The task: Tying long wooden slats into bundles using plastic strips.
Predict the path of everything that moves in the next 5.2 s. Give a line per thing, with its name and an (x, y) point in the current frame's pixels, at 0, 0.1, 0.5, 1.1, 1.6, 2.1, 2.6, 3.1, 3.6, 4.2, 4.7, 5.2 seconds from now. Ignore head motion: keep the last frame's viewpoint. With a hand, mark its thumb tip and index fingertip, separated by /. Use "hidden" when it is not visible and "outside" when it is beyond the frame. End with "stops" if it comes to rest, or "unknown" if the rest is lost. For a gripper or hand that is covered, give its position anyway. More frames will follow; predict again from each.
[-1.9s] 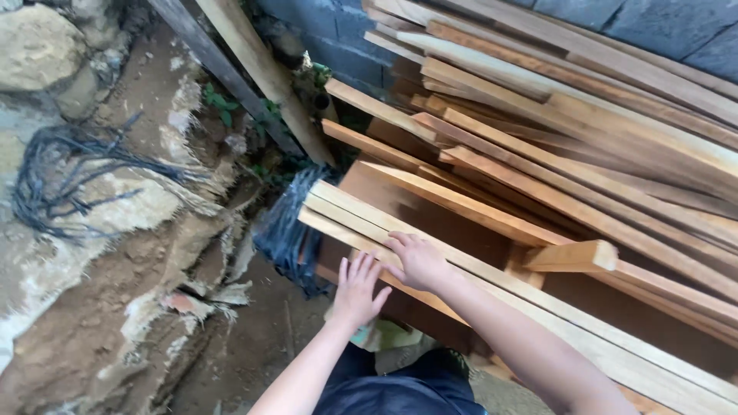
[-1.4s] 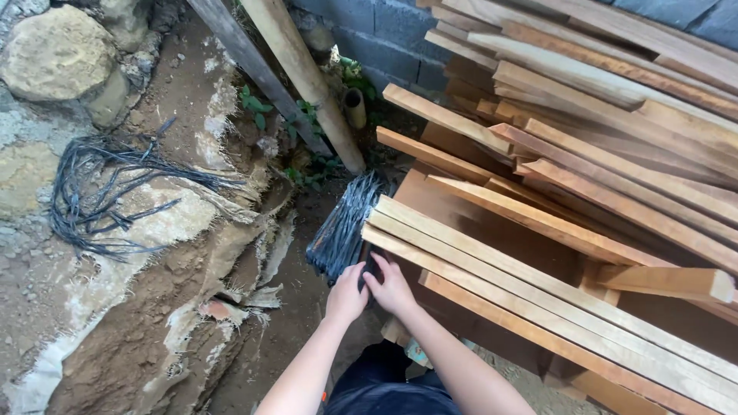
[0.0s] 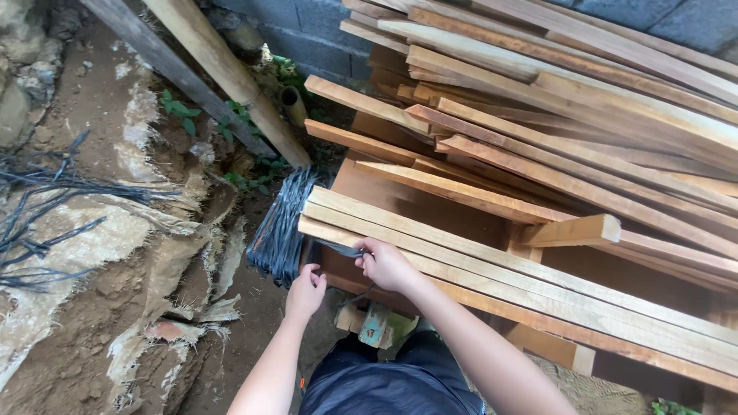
black plastic tying strip: (344, 250) (338, 260) (333, 281) (420, 226) (475, 241) (508, 281) (487, 289) (498, 292) (503, 312) (496, 311) (524, 262) (494, 259)
left hand: (323, 279)/(319, 271) (324, 275)/(318, 267) (321, 273)/(317, 265) (328, 274)/(322, 267) (340, 273)/(340, 270) (404, 287)/(397, 293) (430, 291)/(429, 293) (433, 296)/(438, 292) (446, 315)/(449, 307) (459, 330)/(463, 325) (489, 331)/(487, 331) (500, 279)/(508, 270)
right hand: (367, 255)/(353, 252) (356, 268)/(347, 262) (350, 293)/(342, 291) (422, 236)/(413, 234) (461, 231)/(457, 236) (485, 233)/(479, 235) (473, 244)/(458, 247) (457, 243)/(464, 259) (511, 273)/(500, 256) (513, 269)/(508, 265) (503, 246)/(508, 267) (495, 259)/(502, 274)

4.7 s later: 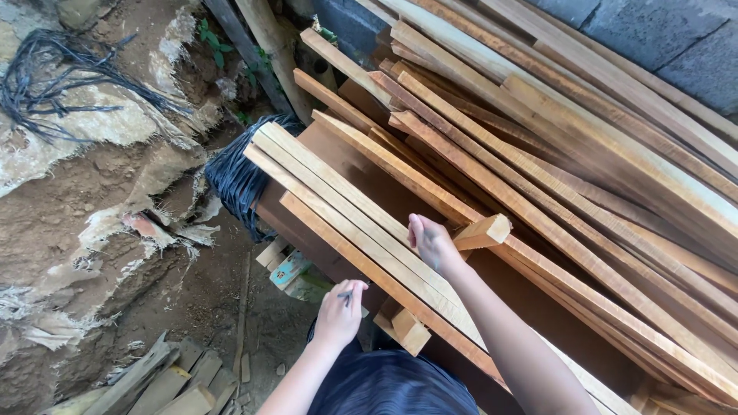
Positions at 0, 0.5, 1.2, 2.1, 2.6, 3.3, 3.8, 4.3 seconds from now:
black plastic tying strip: (424, 239) (393, 223) (400, 218) (388, 263) (395, 253) (399, 251) (402, 224) (421, 213)
left hand: (359, 285)/(365, 291) (401, 250)/(415, 247) (396, 230)/(409, 235) (436, 219)/(429, 222) (433, 211)/(417, 225) (408, 228)/(409, 232) (400, 233)/(399, 228) (428, 239)/(422, 240)
right hand: (413, 218)/(411, 241) (380, 212)/(387, 233) (412, 238)/(405, 234) (412, 234)/(409, 235) (407, 239)/(409, 239) (424, 224)/(415, 226) (411, 236)/(406, 228) (411, 227)/(412, 229)

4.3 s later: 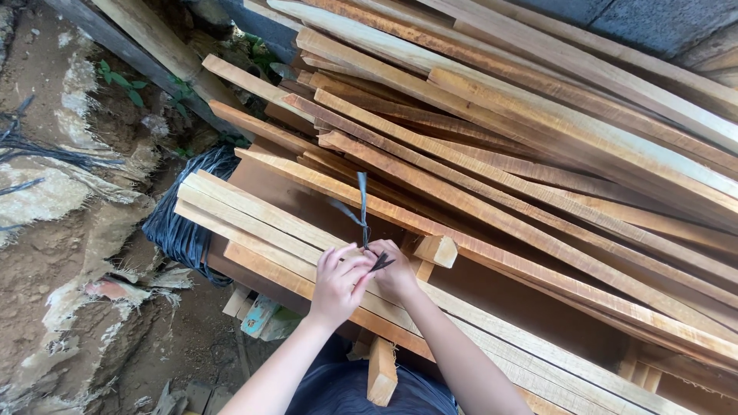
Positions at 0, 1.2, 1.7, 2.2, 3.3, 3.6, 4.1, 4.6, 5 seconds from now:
black plastic tying strip: (366, 240) (363, 262) (360, 265) (355, 270) (373, 257) (371, 269) (370, 264) (370, 264) (366, 268)
left hand: (376, 271)/(370, 273) (371, 265)/(367, 260) (366, 258)/(366, 258) (365, 268)/(366, 264) (366, 265)/(363, 283) (364, 286)/(355, 306) (363, 271)/(359, 284) (363, 271)/(366, 287) (358, 264)/(358, 273)
right hand: (362, 254)/(363, 255) (376, 245)/(374, 257) (373, 263)/(365, 252) (378, 264)/(372, 265) (376, 254)/(368, 260) (381, 248)/(376, 258) (377, 242)/(373, 253) stops

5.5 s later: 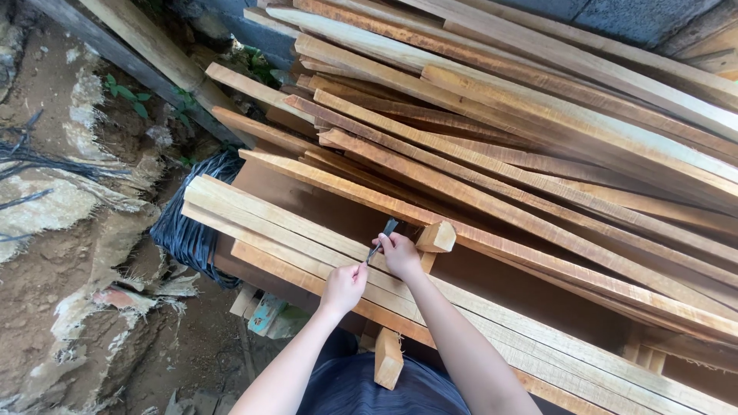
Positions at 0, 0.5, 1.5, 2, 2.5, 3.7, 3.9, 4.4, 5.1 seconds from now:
left hand: (364, 266)/(355, 287) (363, 269)/(354, 290) (364, 262)/(357, 280) (366, 254)/(358, 273) (378, 270)/(380, 288) (357, 262)/(351, 278) stops
right hand: (380, 236)/(374, 243) (384, 233)/(374, 243) (377, 239)/(369, 251) (380, 235)/(371, 246) (378, 231)/(370, 242) (368, 249)/(377, 258) (370, 247)/(379, 261) (378, 233)/(369, 242) (374, 230)/(366, 241)

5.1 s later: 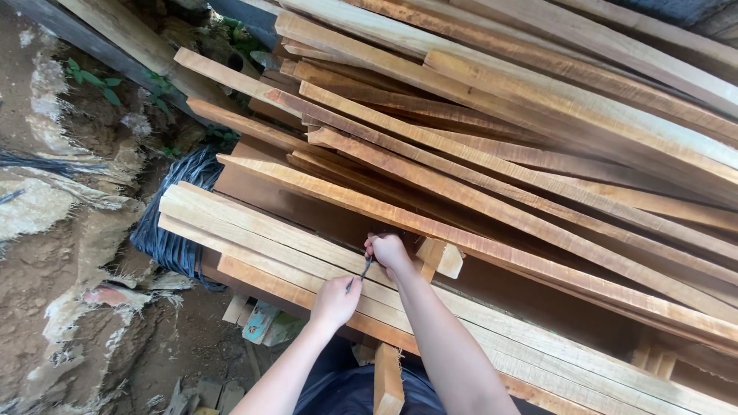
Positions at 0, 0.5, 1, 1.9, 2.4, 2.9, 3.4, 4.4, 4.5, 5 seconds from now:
left hand: (359, 279)/(355, 297) (361, 251)/(365, 264) (358, 280)/(359, 295) (364, 266)/(364, 283) (370, 274)/(373, 297) (365, 273)/(367, 290) (362, 274)/(362, 295) (362, 272)/(361, 291) stops
right hand: (373, 235)/(365, 247) (373, 232)/(366, 240) (367, 242)/(364, 249) (374, 233)/(365, 242) (371, 235)/(363, 242) (375, 236)/(365, 241) (376, 233)/(367, 237) (369, 268)/(370, 258) stops

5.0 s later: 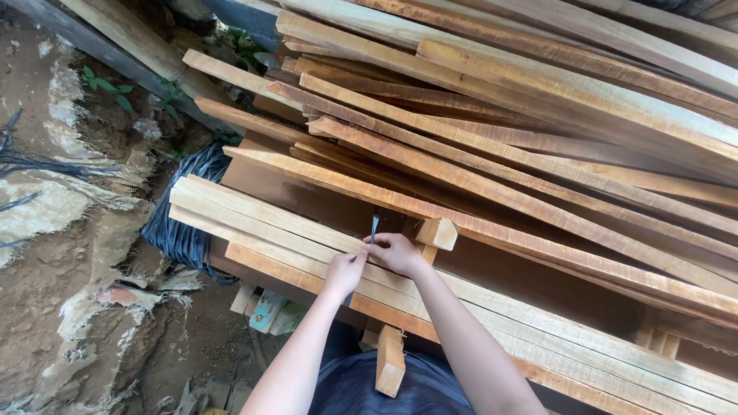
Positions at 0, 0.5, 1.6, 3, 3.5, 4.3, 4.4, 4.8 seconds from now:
left hand: (366, 255)/(364, 276) (366, 254)/(367, 271) (364, 256)/(366, 278) (301, 244)/(304, 265) (333, 171)/(334, 186) (351, 238)/(357, 237) (350, 239)/(354, 239) (351, 249)/(353, 248)
right hand: (366, 249)/(365, 241) (367, 238)/(368, 245) (375, 221)/(369, 229) (365, 217)/(367, 224) (357, 234)/(355, 241) (359, 234)/(360, 241) (360, 237)/(362, 241) (365, 231)/(365, 239)

